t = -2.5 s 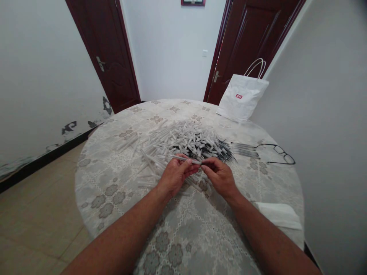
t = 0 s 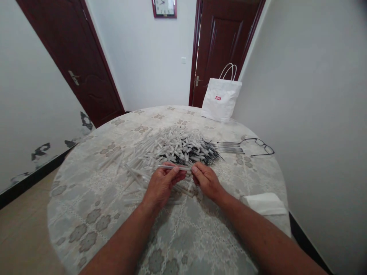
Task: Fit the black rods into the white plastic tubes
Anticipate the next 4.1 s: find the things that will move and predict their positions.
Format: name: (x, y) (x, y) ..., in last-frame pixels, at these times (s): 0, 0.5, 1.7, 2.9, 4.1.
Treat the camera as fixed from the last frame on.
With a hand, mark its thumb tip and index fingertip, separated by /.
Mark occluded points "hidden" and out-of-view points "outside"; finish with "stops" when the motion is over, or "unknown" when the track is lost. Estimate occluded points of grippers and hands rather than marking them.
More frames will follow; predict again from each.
translucent white pen tube: (175, 168) (184, 164) (204, 159) (197, 164) (186, 165)
left hand: (179, 168)/(176, 168) (175, 165)/(175, 163) (180, 177)/(181, 178) (184, 171)/(185, 173) (172, 162)/(174, 162)
right hand: (194, 168)/(195, 179) (202, 159)/(202, 170) (217, 153)/(215, 153) (210, 156)/(207, 158) (203, 166)/(203, 164)

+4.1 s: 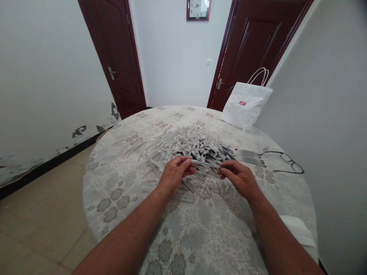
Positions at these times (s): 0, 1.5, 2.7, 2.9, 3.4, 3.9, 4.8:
translucent white pen tube: (205, 165) (203, 166) (247, 160) (246, 161) (248, 162) (251, 164) (251, 164)
left hand: (191, 160)/(191, 160) (192, 160)/(192, 163) (191, 174)/(193, 173) (191, 176)/(194, 174) (188, 176)/(194, 176) (190, 176)/(194, 174) (194, 162)/(195, 165)
right hand: (222, 170)/(221, 167) (213, 172)/(211, 170) (255, 164)/(252, 163) (254, 162)/(251, 163) (243, 166)/(241, 165) (216, 166)/(216, 163) (201, 178)/(199, 172)

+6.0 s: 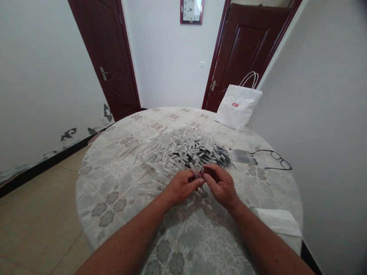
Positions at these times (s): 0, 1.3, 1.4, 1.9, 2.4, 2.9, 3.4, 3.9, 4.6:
translucent white pen tube: (195, 173) (176, 156) (176, 156) (178, 158) (191, 169) (186, 161) (185, 161) (180, 158) (179, 158)
left hand: (204, 180)/(205, 183) (172, 152)/(175, 154) (172, 152)/(174, 154) (177, 153)/(180, 156) (193, 165)/(195, 168) (183, 159)/(187, 160) (182, 158)/(185, 159) (178, 156)/(181, 157) (178, 156)/(181, 158)
right hand: (206, 176)/(203, 168) (218, 164)/(219, 173) (218, 165)/(219, 173) (214, 167)/(217, 173) (205, 175)/(206, 178) (213, 167)/(214, 170) (209, 181)/(208, 179) (213, 167)/(211, 162) (209, 166)/(205, 166)

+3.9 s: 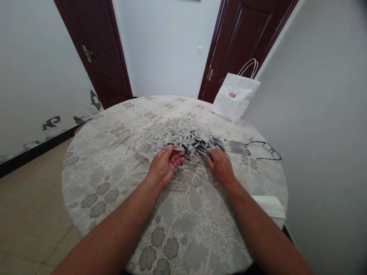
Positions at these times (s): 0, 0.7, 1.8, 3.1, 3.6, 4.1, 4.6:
translucent white pen tube: (175, 148) (173, 148) (181, 154) (184, 155) stops
thin black rod: hidden hidden (203, 157) (197, 158) (194, 159) (192, 158) hidden
left hand: (173, 146)/(175, 148) (173, 146)/(175, 148) (183, 151)/(184, 153) (185, 154)/(187, 154) (186, 155)/(188, 154) (187, 155)/(190, 156) (188, 156)/(191, 157)
right hand: (208, 157)/(206, 152) (203, 157)/(200, 156) (203, 161)/(198, 158) (199, 162)/(201, 159) (198, 162)/(199, 160) (199, 162)/(199, 159) (202, 162)/(200, 160)

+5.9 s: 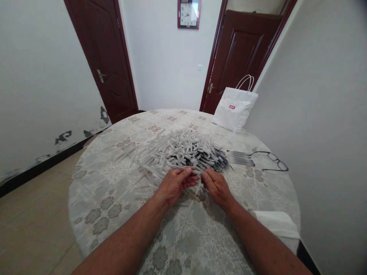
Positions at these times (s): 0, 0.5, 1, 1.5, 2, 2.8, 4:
translucent white pen tube: (188, 170) (189, 170) (189, 171) (189, 172) (211, 161) (218, 164) (210, 165)
left hand: (192, 169)/(194, 170) (192, 169)/(195, 170) (192, 168)/(195, 170) (193, 169)/(196, 172) (205, 196)/(207, 191) (201, 191)/(202, 188) (194, 172)/(194, 170)
right hand: (204, 175)/(204, 184) (205, 174)/(205, 184) (204, 176)/(204, 182) (204, 175)/(206, 185) (227, 160)/(226, 161) (233, 156)/(229, 159) (230, 159)/(227, 160)

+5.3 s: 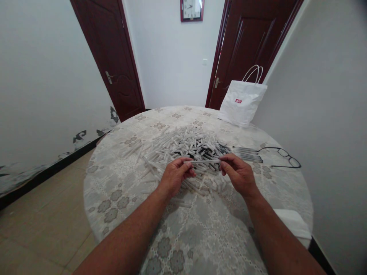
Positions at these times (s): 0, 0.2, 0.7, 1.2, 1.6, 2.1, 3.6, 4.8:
translucent white pen tube: (204, 162) (202, 161) (198, 164) (198, 165) (202, 166) (245, 160) hidden hidden
left hand: (191, 163)/(192, 161) (187, 158)/(190, 159) (185, 157)/(187, 159) (186, 159)/(188, 161) (193, 163)/(193, 164) (199, 178)/(202, 177) (196, 183)/(200, 182) (194, 189)/(194, 190)
right hand: (222, 164)/(220, 160) (219, 165)/(218, 162) (212, 170)/(209, 166) (211, 168)/(210, 174) (208, 170)/(206, 167) (255, 165)/(254, 164) (237, 163)/(239, 162) (236, 159)/(234, 157)

